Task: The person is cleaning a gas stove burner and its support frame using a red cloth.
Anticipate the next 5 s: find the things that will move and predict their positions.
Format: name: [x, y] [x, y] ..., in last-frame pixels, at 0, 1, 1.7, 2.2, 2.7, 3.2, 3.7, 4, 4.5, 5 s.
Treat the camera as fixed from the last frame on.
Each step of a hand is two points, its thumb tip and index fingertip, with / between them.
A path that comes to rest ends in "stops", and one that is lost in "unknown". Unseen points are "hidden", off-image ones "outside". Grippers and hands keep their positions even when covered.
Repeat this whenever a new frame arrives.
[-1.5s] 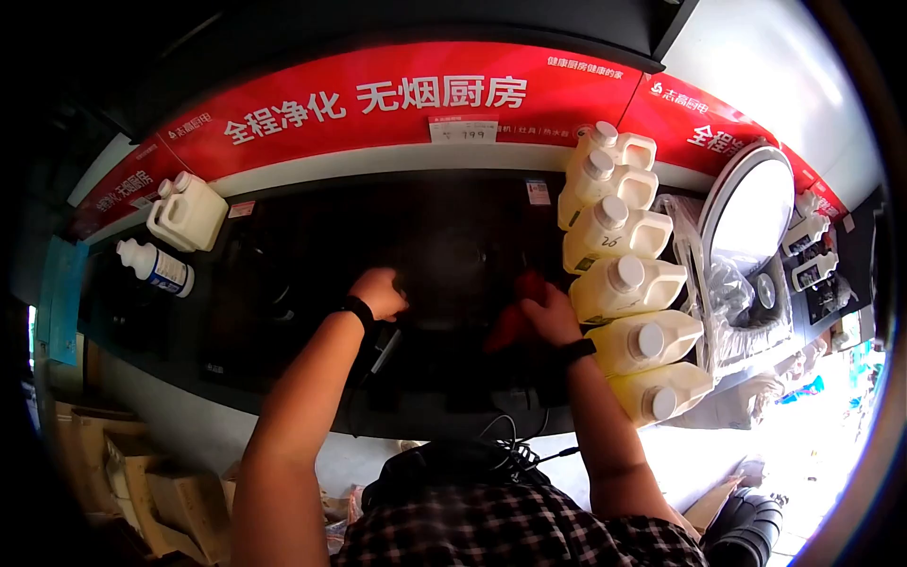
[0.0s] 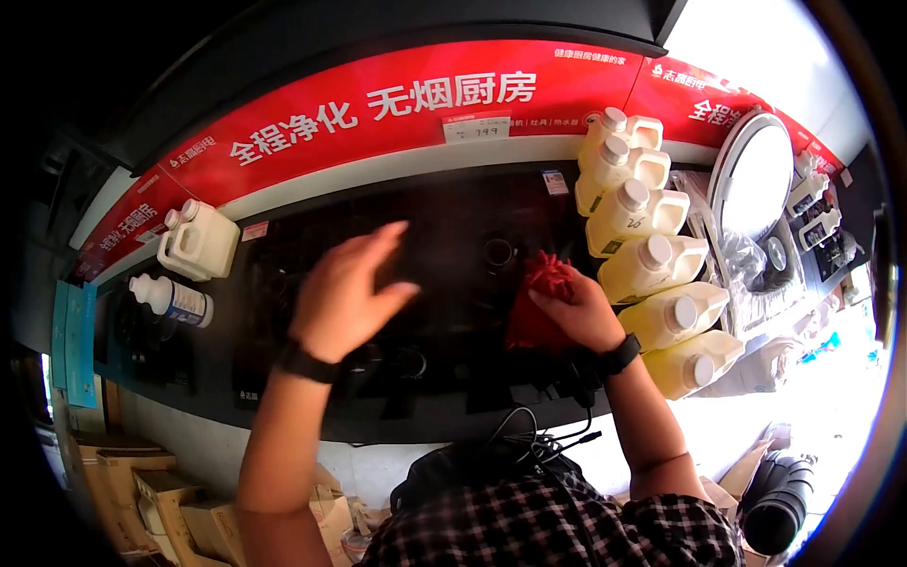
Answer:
red cloth: [539, 302] [595, 337] [586, 340] [585, 336] [534, 277] [533, 256] [463, 296] [547, 242] [506, 227] [450, 238]
round black burner head: [497, 255] [529, 260] [528, 252] [496, 249] [383, 395] [354, 427] [368, 421] [364, 424] [352, 430] [351, 438]
left hand: [406, 289]/[400, 224] [510, 294]/[523, 222] [515, 284]/[531, 213] [488, 299]/[511, 198] [399, 439]/[375, 347] [377, 463]/[334, 386] [389, 456]/[351, 384] [381, 456]/[346, 388] [369, 460]/[329, 392] [372, 465]/[325, 405]
right hand: [534, 295]/[534, 275] [587, 340]/[589, 319] [581, 342]/[580, 313] [575, 335]/[579, 308] [521, 301]/[521, 275] [533, 289]/[525, 275] [464, 311]/[457, 298] [559, 217]/[543, 212] [497, 225]/[513, 226] [461, 250]/[465, 243]

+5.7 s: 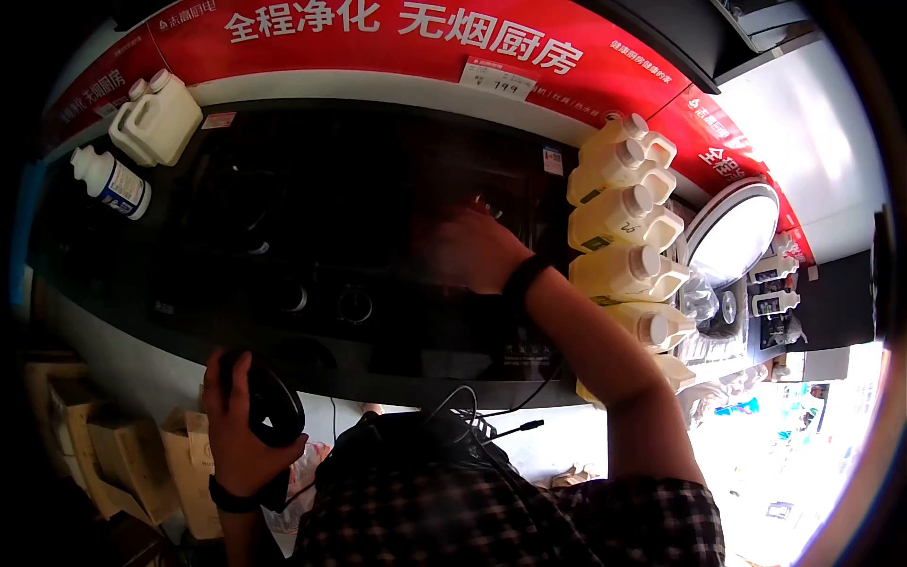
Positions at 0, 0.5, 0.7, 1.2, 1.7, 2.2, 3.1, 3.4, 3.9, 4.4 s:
red cloth: [439, 230] [513, 254] [510, 258] [496, 278] [493, 196] [490, 192] [517, 199] [508, 211] [501, 261] [533, 279]
right hand: [449, 263]/[447, 257] [548, 204]/[535, 194] [531, 225]/[549, 196] [504, 285]/[491, 265] [499, 214]/[487, 205] [507, 211]/[490, 205] [518, 220]/[514, 208] [512, 227]/[498, 213] [506, 270]/[511, 262] [576, 231]/[575, 237]

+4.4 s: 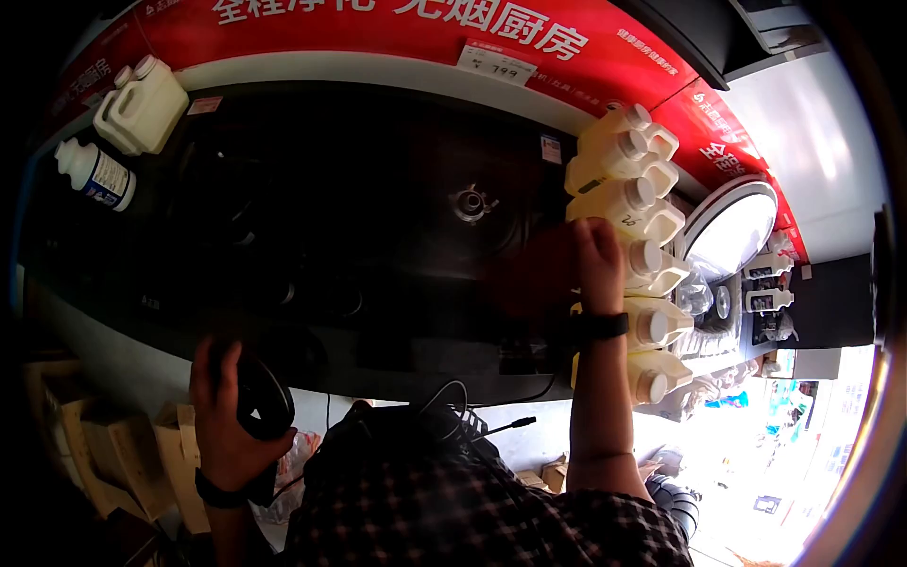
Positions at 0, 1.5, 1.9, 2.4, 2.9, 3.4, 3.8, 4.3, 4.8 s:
red cloth: [531, 272] [502, 178] [516, 193] [488, 246] [471, 211] [498, 267] [490, 249] [381, 381] [280, 407]
round black burner head: [261, 393] [265, 394] [249, 405] [256, 403] [256, 406] [241, 407] [253, 402] [275, 378] [273, 446]
left hand: [279, 431]/[234, 344] [282, 429]/[236, 343] [272, 442]/[215, 353] [279, 441]/[228, 358] [279, 440]/[227, 355] [267, 444]/[212, 363] [274, 439]/[224, 354] [321, 461]/[238, 295] [309, 526]/[228, 339]
right hand: [577, 223]/[576, 229] [503, 204]/[496, 194] [516, 214]/[516, 207] [482, 272]/[472, 250] [443, 233]/[451, 216] [504, 268]/[503, 244] [474, 270]/[473, 244] [396, 413]/[353, 365] [348, 450]/[280, 404]

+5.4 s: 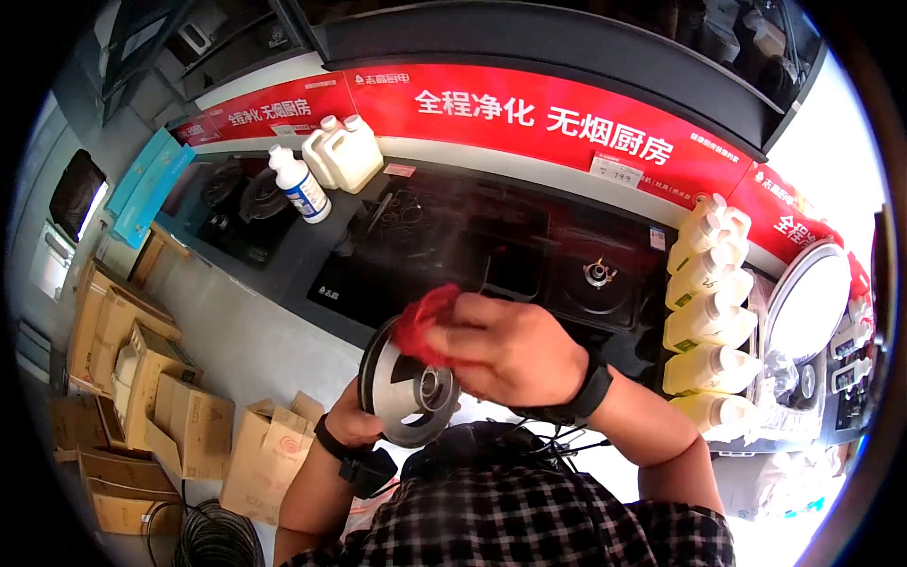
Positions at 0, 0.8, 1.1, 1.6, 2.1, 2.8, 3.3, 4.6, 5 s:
red cloth: [425, 323] [404, 463] [425, 479] [445, 426] [394, 426] [397, 462] [425, 399] [377, 330] [378, 372]
round black burner head: [411, 383] [321, 386] [346, 398] [317, 432] [308, 440] [314, 443] [319, 414] [339, 386] [318, 382]
left hand: [379, 428]/[418, 328] [349, 458]/[290, 322] [396, 462]/[299, 339] [296, 463]/[306, 349] [272, 502]/[285, 348] [272, 437]/[284, 350] [371, 476]/[275, 339] [275, 395]/[318, 347] [258, 401]/[288, 348]
right hand: [465, 368]/[427, 340] [392, 466]/[390, 452] [399, 467]/[381, 455] [433, 400]/[389, 380] [423, 444]/[387, 417] [436, 477]/[394, 470] [401, 370]/[384, 328] [421, 365]/[372, 350] [412, 400]/[376, 388]

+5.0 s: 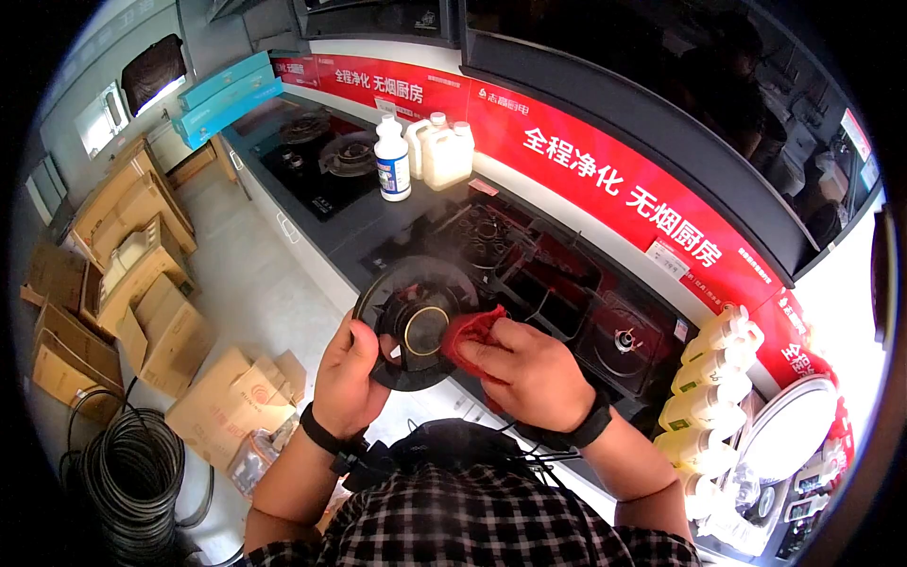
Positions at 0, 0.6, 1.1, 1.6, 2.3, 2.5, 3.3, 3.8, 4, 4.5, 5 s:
red cloth: [469, 337] [480, 312] [434, 313] [451, 318] [450, 323] [449, 315] [450, 337] [437, 356] [473, 303] [467, 317] [476, 318]
round black burner head: [418, 325] [407, 338] [422, 371] [421, 354] [411, 358] [409, 356] [400, 360] [414, 350] [413, 359] [404, 356] [407, 351]
left hand: [354, 319]/[393, 286] [318, 335]/[383, 297] [362, 356]/[407, 326] [363, 357]/[401, 323] [351, 371]/[396, 326] [348, 369]/[392, 329] [401, 393]/[396, 330] [433, 389]/[423, 331] [432, 403]/[421, 337] [399, 408]/[384, 331] [367, 378]/[374, 330]
right hand: [487, 373]/[465, 350] [495, 339]/[472, 293] [466, 349]/[431, 333] [479, 353]/[450, 338] [464, 355]/[437, 335] [461, 349]/[434, 328] [466, 366]/[441, 351] [458, 387]/[425, 368] [489, 330]/[465, 290] [465, 351]/[457, 327] [475, 343]/[467, 320]

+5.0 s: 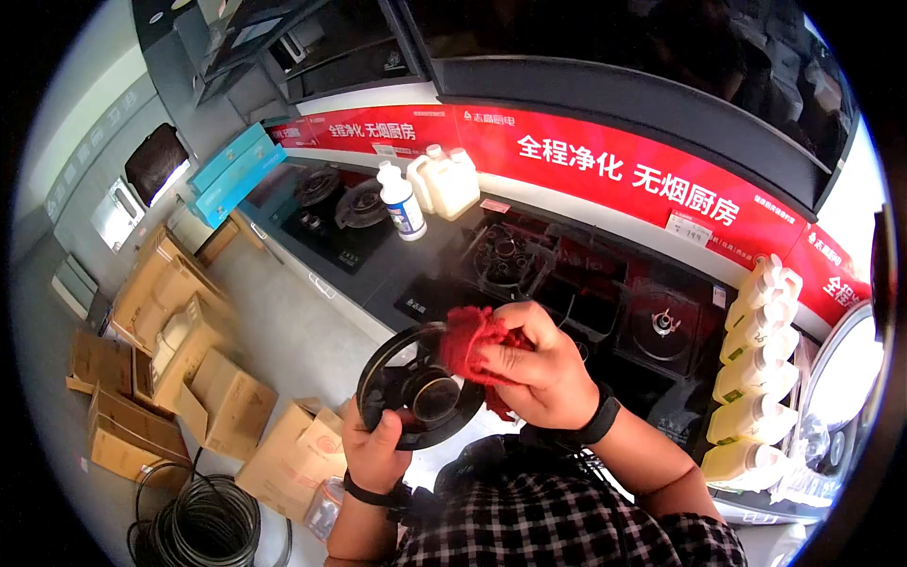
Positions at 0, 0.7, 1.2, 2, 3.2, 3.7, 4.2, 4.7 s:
red cloth: [475, 347] [479, 346] [476, 344] [488, 337] [493, 337] [503, 334] [490, 349] [508, 359]
round black burner head: [421, 387] [430, 390] [438, 392] [441, 393] [432, 391] [434, 392] [441, 387] [431, 384]
left hand: [386, 416]/[391, 373] [360, 416]/[403, 352] [363, 420]/[408, 352] [380, 412]/[411, 363] [355, 410]/[407, 355] [353, 406]/[407, 353] [373, 404]/[418, 351] [336, 410]/[394, 349]
right hand: [481, 369]/[464, 351] [494, 371]/[473, 352] [494, 375]/[476, 350] [510, 366]/[486, 347] [507, 367]/[487, 349] [521, 362]/[501, 336] [508, 374]/[485, 357] [493, 382]/[497, 323]

